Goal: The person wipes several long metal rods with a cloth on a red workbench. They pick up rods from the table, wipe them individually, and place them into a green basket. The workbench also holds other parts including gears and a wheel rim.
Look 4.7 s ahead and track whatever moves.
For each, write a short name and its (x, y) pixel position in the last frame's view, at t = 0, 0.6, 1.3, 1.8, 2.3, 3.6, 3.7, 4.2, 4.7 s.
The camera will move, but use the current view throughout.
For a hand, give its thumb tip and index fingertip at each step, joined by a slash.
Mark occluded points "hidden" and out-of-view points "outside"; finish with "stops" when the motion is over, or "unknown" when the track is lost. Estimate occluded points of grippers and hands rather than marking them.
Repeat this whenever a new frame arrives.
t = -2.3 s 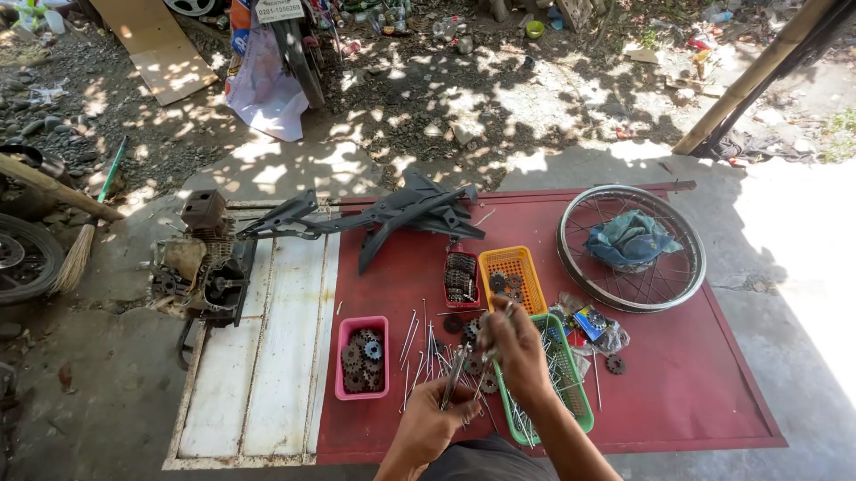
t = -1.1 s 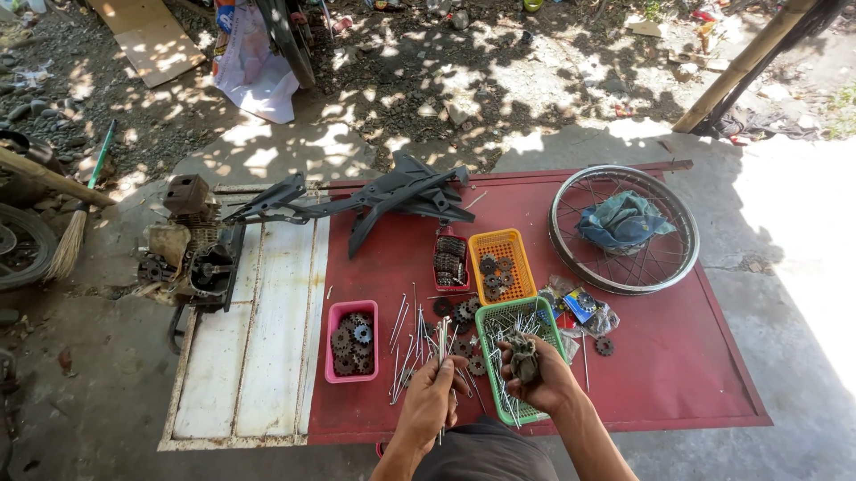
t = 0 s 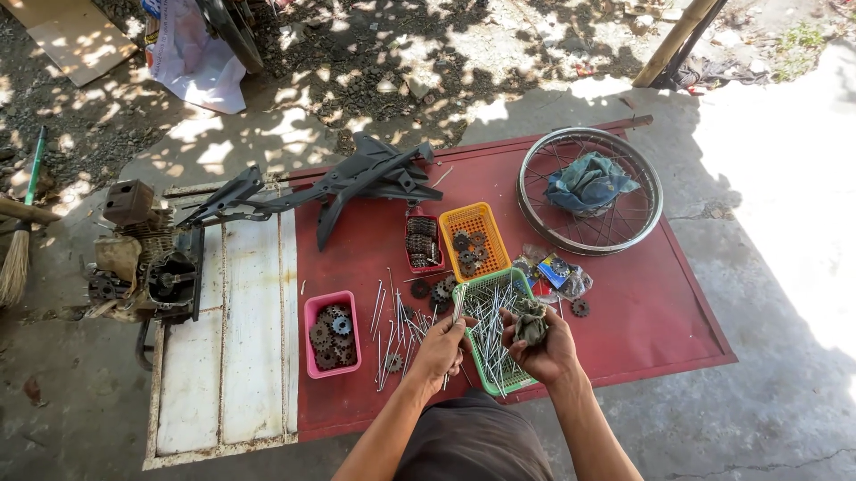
dirty olive cloth: (530, 323) (505, 307) (447, 308) (414, 321) (441, 293) (400, 332) (401, 325) (422, 297) (423, 303)
bunch of metal spokes: (455, 325) (467, 323) (426, 330) (386, 326) (399, 338) (362, 330) (369, 335) (395, 352) (389, 349)
metal spoke: hidden (482, 307) (452, 306) (437, 294) (439, 326) (423, 289) (418, 293) (422, 328) (426, 333)
left hand: (461, 320)/(475, 322) (473, 324)/(487, 326) (434, 335)/(450, 343) (428, 341)/(421, 317) (424, 361)/(428, 353) (407, 353)/(395, 326) (409, 357)/(404, 340) (420, 368)/(427, 362) (428, 372)/(420, 367)
right hand: (540, 302)/(506, 308) (520, 297)/(513, 290) (459, 294)/(451, 305) (422, 322)/(413, 330) (455, 276)/(441, 298) (407, 327)/(397, 333) (406, 318)/(395, 319) (433, 269)/(412, 285) (433, 283)/(411, 289)

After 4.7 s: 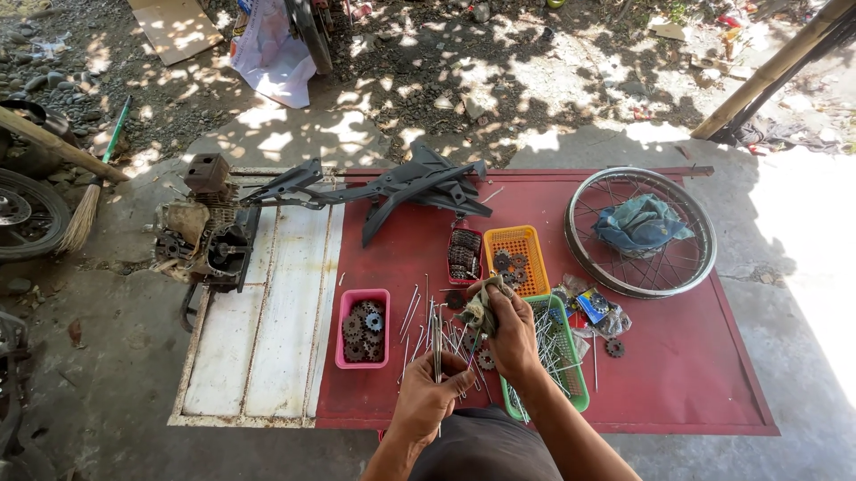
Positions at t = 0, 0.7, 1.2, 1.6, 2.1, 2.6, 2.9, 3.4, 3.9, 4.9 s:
dirty olive cloth: (480, 307) (470, 321) (446, 331) (462, 301) (465, 301) (459, 332) (482, 334) (500, 317) (516, 345) (545, 346)
bunch of metal spokes: (436, 347) (436, 339) (422, 327) (437, 340) (433, 347) (440, 335) (459, 355) (467, 351) (487, 338) (504, 338)
metal spoke: (476, 337) (478, 304) (474, 295) (466, 318) (469, 332) (479, 293) (500, 301) (514, 308) (522, 336) hidden
left hand: (471, 376)/(464, 371) (467, 363)/(463, 359) (454, 352)/(458, 325) (458, 361)/(465, 365) (470, 376)/(462, 380) (472, 356)/(480, 337) (489, 369)/(494, 356) (492, 370)/(495, 368) (502, 355)/(504, 359) (505, 332)/(523, 342)
right hand: (493, 289)/(470, 291) (477, 307)/(457, 310) (454, 328)/(445, 330) (470, 297)/(463, 301) (481, 295)/(471, 303) (469, 325)/(460, 335) (492, 325)/(479, 333) (516, 311)/(499, 317) (528, 336)/(520, 347) (557, 329)/(552, 343)

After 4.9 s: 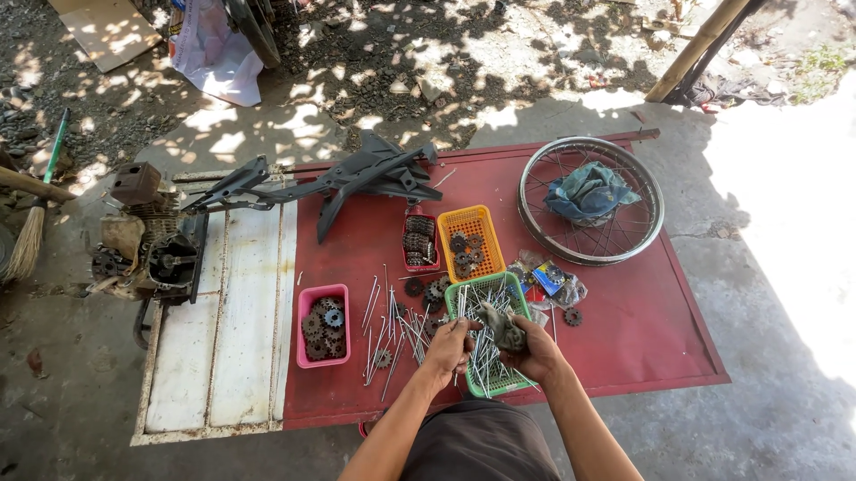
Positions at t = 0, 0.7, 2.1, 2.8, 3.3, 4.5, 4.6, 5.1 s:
dirty olive cloth: (503, 329) (428, 292) (425, 293) (424, 256) (383, 273) (368, 306) (369, 307) (374, 280)
bunch of metal spokes: (460, 325) (399, 302) (359, 262) (348, 281) (299, 279) (326, 300) (331, 303) (326, 296)
metal spoke: hidden (419, 313) (394, 308) (398, 281) (350, 247) (390, 267) (391, 269) (379, 277)
left hand: (460, 319)/(479, 327) (404, 309)/(418, 319) (355, 280)/(369, 261) (369, 300)/(378, 290) (324, 295)/(331, 292) (360, 320)/(360, 322) (371, 325)/(365, 323) (349, 328)/(353, 321)
right hand: (513, 311)/(509, 325) (431, 285)/(426, 290) (440, 277)/(437, 284) (437, 245)/(431, 248) (413, 257)/(395, 257) (369, 303)/(363, 305) (373, 303)/(368, 302) (385, 276)/(376, 271)

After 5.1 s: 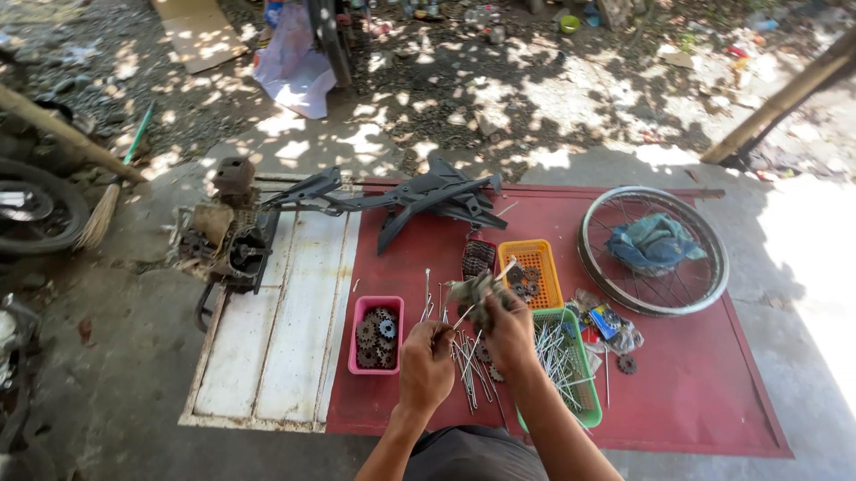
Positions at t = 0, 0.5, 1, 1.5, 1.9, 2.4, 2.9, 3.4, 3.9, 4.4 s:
dirty olive cloth: (476, 295) (470, 325) (473, 335) (502, 297) (474, 329) (505, 316) (507, 304) (486, 330) (557, 353) (557, 325)
bunch of metal spokes: (429, 305) (438, 322) (449, 327) (457, 330) (451, 314) (472, 340) (461, 342) (467, 321) (507, 328) (499, 324)
metal spoke: (483, 293) (492, 299) (485, 296) (496, 325) (506, 302) (508, 325) (498, 342) (513, 298) hidden hidden
left hand: (449, 339)/(454, 333) (453, 343)/(461, 350) (470, 351)/(475, 356) (485, 368)/(477, 368) (484, 357)/(485, 334) (487, 370)/(498, 374) (483, 381)/(478, 386) (487, 352)/(496, 335) (511, 355)/(524, 351) (515, 349)/(509, 353)
right hand: (488, 293)/(478, 287) (474, 324)/(464, 320) (468, 333)/(462, 329) (508, 295)/(507, 286) (476, 328)/(468, 319) (516, 310)/(495, 313) (522, 298)/(507, 299) (492, 329)/(479, 323) (564, 348)/(556, 366) (575, 320)/(560, 323)

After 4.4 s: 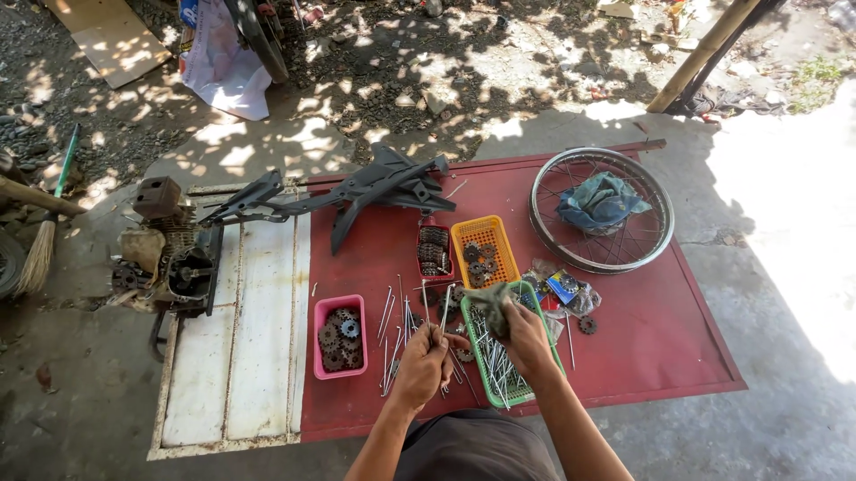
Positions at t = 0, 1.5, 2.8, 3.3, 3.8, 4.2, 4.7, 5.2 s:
dirty olive cloth: (492, 307) (451, 271) (411, 305) (430, 277) (421, 280) (406, 312) (480, 336) (522, 331)
bunch of metal spokes: (428, 317) (404, 322) (381, 312) (405, 320) (405, 323) (381, 324) hidden hidden
metal spoke: (445, 315) (436, 308) (433, 277) (427, 316) (422, 313) (408, 281) (478, 295) (508, 309)
left hand: (446, 339)/(440, 345) (421, 340)/(429, 344) (417, 336)/(411, 331) (418, 348)/(428, 350) (417, 350)/(424, 351) (410, 339)/(412, 326) (483, 352)/(482, 355) (510, 321)/(511, 323)
right hand: (509, 300)/(495, 304) (464, 265)/(446, 259) (423, 295)/(409, 316) (447, 274)/(432, 280) (434, 274)/(414, 279) (408, 310)/(405, 303) (469, 336)/(472, 326) (513, 332)/(516, 333)

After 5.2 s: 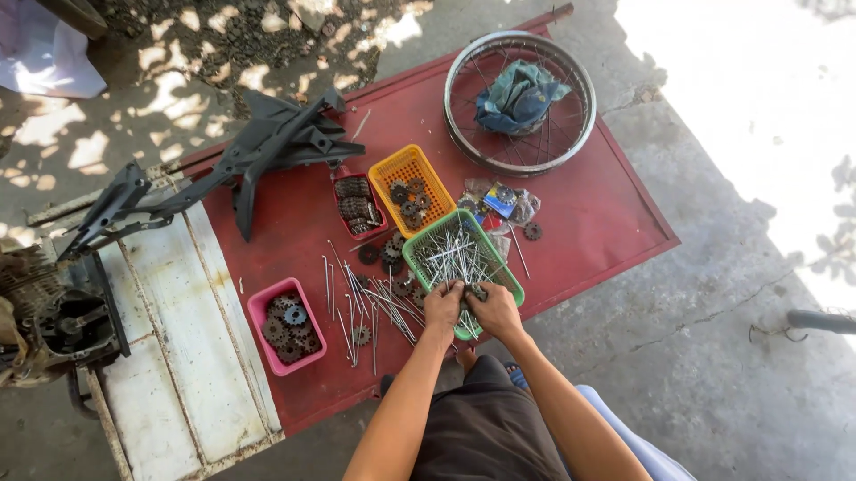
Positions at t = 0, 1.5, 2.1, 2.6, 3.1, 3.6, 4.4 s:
dirty olive cloth: (475, 293) (327, 363) (344, 312) (314, 351) (323, 333) (319, 336) (473, 320)
metal spoke: hidden (336, 323) (360, 362) (338, 358) (340, 386) (346, 383) (459, 303)
left hand: (460, 281)/(462, 282) (343, 396)/(340, 387) (369, 400)/(371, 401) (349, 407)/(344, 414) (359, 422)/(352, 426) (361, 420)/(365, 423) (471, 335)/(474, 330)
right hand: (466, 298)/(470, 295) (330, 369)/(326, 367) (369, 309)/(354, 305) (335, 349)/(322, 347) (348, 330)/(332, 324) (341, 332)/(329, 331) (464, 319)/(468, 314)

